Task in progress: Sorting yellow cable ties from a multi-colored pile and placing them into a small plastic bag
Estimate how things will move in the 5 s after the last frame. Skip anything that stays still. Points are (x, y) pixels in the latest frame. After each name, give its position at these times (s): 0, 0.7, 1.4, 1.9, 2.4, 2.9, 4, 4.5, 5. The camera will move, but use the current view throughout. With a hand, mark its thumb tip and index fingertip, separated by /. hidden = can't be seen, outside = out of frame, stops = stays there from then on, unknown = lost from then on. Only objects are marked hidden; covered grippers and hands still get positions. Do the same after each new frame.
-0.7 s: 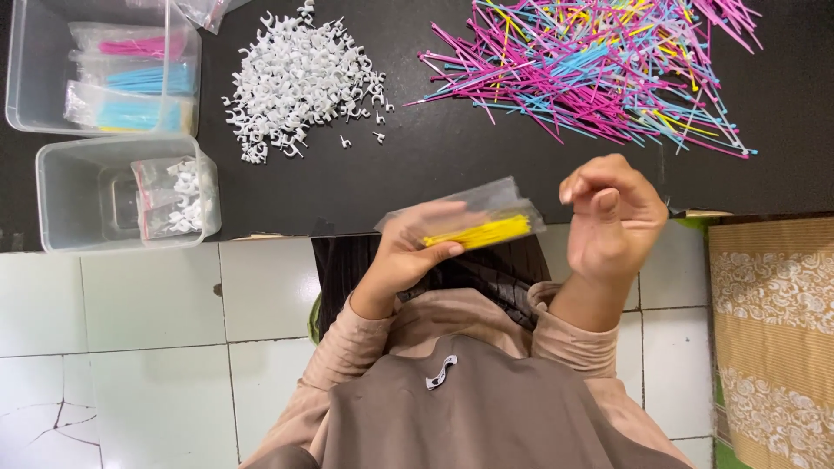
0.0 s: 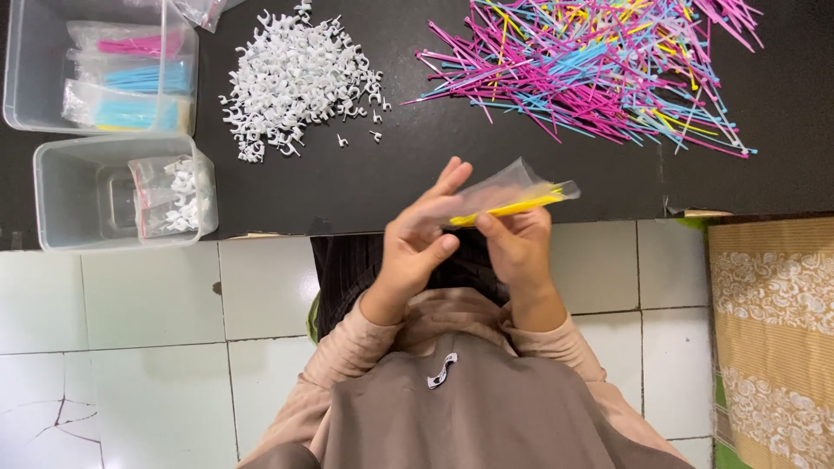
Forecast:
clear plastic bag of yellow cable ties: (506, 202) (488, 172) (470, 190) (454, 167) (436, 205) (458, 203) (394, 234) (238, 191) outside
left hand: (461, 240)/(465, 197) (460, 189)/(460, 148) (432, 162)/(444, 129) (492, 171)/(439, 108) (423, 184)/(432, 117) (466, 215)/(446, 175) (385, 226)/(384, 214) (186, 192)/(175, 190) outside
right hand: (474, 214)/(482, 203) (458, 214)/(477, 174) (446, 227)/(457, 184) (447, 213)/(450, 178) (454, 239)/(450, 217) (442, 236)/(452, 221) (394, 247)/(396, 233) (296, 195)/(280, 189) outside

